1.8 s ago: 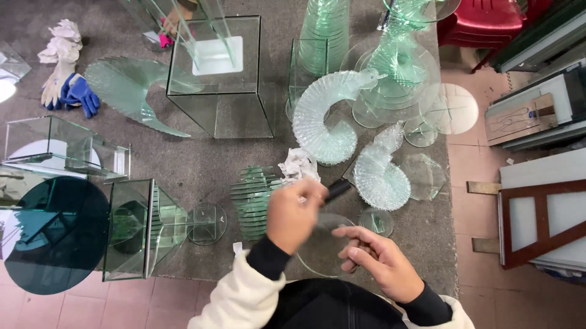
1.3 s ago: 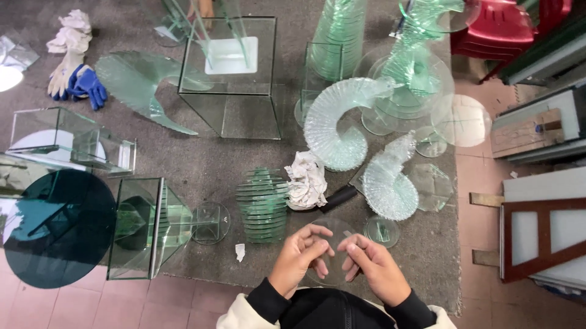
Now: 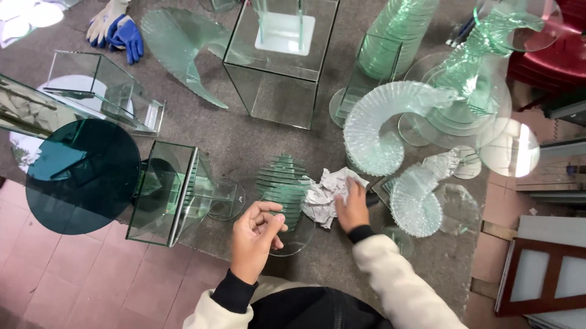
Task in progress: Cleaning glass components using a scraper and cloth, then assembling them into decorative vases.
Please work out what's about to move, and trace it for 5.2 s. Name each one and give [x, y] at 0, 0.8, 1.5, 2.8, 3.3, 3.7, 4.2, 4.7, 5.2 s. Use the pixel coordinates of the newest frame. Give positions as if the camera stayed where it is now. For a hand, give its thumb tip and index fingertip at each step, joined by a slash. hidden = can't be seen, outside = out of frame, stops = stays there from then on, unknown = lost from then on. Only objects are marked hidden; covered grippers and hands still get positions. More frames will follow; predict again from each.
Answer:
clear round glass disc: [282, 227] [332, 268] [266, 239] hidden hidden hidden [327, 224] [354, 233] [334, 230]
crumpled white cloth: [330, 195] [370, 230] [388, 232] hidden [344, 217] [251, 170] [218, 141] stops
ribbed vase of stacked green glass discs: [282, 190] [282, 190] [282, 190] [282, 190] [282, 190] [282, 190] [282, 190] [280, 197] [277, 237]
left hand: [281, 216]/[281, 212] [322, 253]/[332, 249] [260, 213]/[267, 219] [307, 210]/[314, 213] [286, 213]/[290, 220] [237, 234]/[245, 234] [284, 153]/[285, 155] [308, 163]/[293, 162] [284, 263]/[288, 210]
right hand: [335, 197]/[350, 179] [355, 218]/[344, 203] [339, 247]/[331, 249] unknown

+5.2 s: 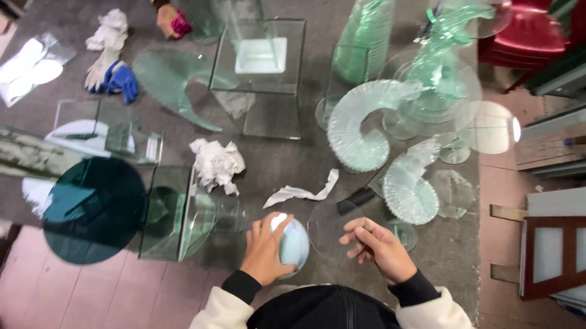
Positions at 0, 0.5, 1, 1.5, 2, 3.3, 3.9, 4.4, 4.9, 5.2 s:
clear round glass disc: [337, 228] [311, 244] [284, 253] [277, 254] stops
ribbed vase of stacked green glass discs: [285, 245] [272, 255] [275, 257] [278, 249] stops
left hand: [295, 269]/[291, 217] [290, 278]/[273, 228] [262, 266]/[252, 245] [256, 263]/[254, 251] [256, 264]/[255, 254] [252, 260]/[254, 257] [253, 260]/[255, 257] [254, 261]/[255, 256] [252, 261]/[255, 256] [246, 262]/[254, 257]
right hand: [356, 228]/[346, 230] [328, 241]/[321, 242] [305, 248]/[302, 245] [293, 252]/[298, 244] [292, 255]/[301, 242] [304, 242]/[305, 246] stops

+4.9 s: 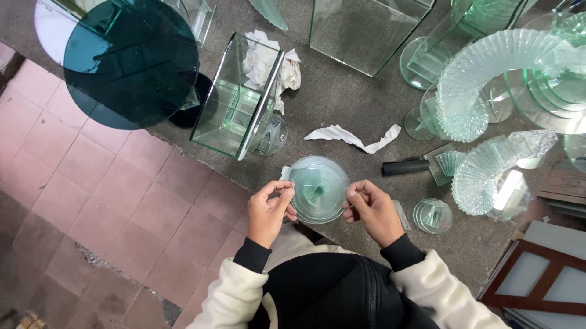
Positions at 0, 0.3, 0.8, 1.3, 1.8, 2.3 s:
clear round glass disc: [319, 191] [318, 192] [317, 192] [319, 193] [398, 221] [364, 223]
left hand: [292, 190]/[293, 185] [285, 189]/[292, 186] [281, 187]/[288, 186] [279, 184]/[289, 184] [293, 182]/[296, 173] [354, 172]/[358, 138]
right hand: [349, 192]/[346, 195] [351, 190]/[345, 196] [356, 190]/[349, 195] [340, 195]/[344, 196] [419, 232]/[414, 239] [378, 230]/[375, 236]

